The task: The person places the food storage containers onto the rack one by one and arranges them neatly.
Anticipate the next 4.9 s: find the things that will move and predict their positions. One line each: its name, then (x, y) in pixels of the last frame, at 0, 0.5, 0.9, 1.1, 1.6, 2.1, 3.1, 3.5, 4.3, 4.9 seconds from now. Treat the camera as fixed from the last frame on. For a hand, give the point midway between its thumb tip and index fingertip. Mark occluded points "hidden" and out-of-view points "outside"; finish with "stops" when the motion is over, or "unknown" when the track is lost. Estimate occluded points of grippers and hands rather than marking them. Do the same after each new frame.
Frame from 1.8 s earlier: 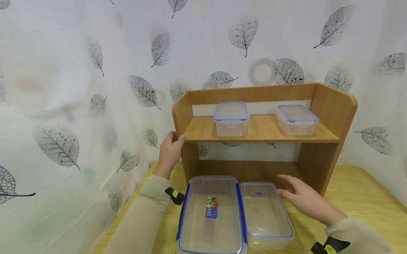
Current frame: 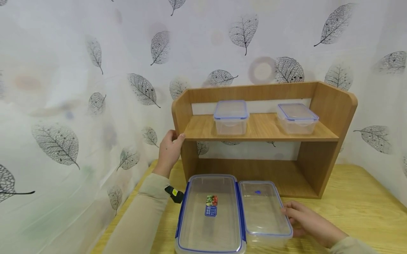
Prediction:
medium clear container with thin blue rim: (265, 212) (265, 212) (266, 212) (266, 210) (270, 206) (272, 205) (276, 203) stops
right hand: (280, 211) (280, 213) (281, 212) (282, 210) (286, 208) (289, 206) (294, 200) (294, 197) (275, 218) (266, 233)

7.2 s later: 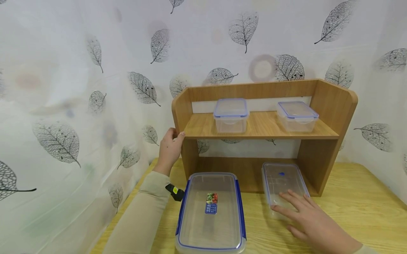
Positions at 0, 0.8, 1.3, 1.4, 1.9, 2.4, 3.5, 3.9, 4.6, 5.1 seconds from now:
medium clear container with thin blue rim: (286, 188) (291, 183) (291, 183) (291, 183) (292, 183) (292, 184) (291, 181) (291, 179) (291, 174) (290, 171)
right hand: (276, 217) (282, 212) (282, 211) (282, 211) (285, 216) (284, 218) (286, 216) (286, 212) (286, 203) (285, 197)

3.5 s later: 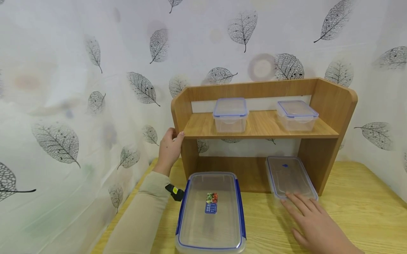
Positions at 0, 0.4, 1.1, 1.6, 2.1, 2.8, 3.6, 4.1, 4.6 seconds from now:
medium clear container with thin blue rim: (291, 180) (290, 178) (290, 174) (290, 171) stops
right hand: (286, 216) (286, 212) (285, 202) (285, 196) (283, 192) (282, 191) (261, 200) (249, 203) (243, 201)

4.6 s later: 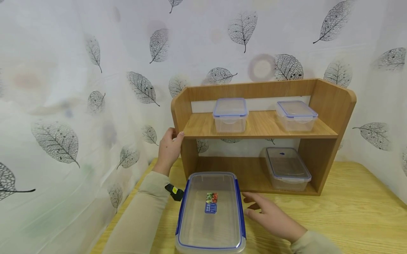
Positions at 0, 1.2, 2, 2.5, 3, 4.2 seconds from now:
large clear container with blue clips and label: (211, 211) (210, 211) (210, 210) (213, 207) (218, 202) (219, 200)
right hand: (243, 201) (237, 203) (237, 204) (239, 201) (244, 195) (244, 191)

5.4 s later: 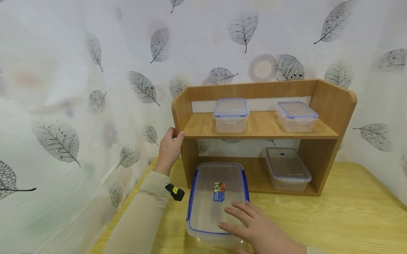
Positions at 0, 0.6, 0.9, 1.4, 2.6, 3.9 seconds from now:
large clear container with blue clips and label: (219, 200) (219, 200) (219, 201) (219, 194) (219, 192) (219, 188)
right hand: (224, 238) (222, 253) (222, 253) (221, 244) (223, 238) (223, 229)

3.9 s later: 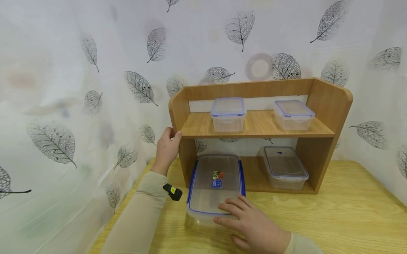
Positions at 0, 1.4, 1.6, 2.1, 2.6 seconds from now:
large clear container with blue clips and label: (217, 187) (214, 180) (214, 179) (214, 175) (215, 172)
right hand: (221, 229) (219, 216) (218, 215) (217, 209) (218, 204)

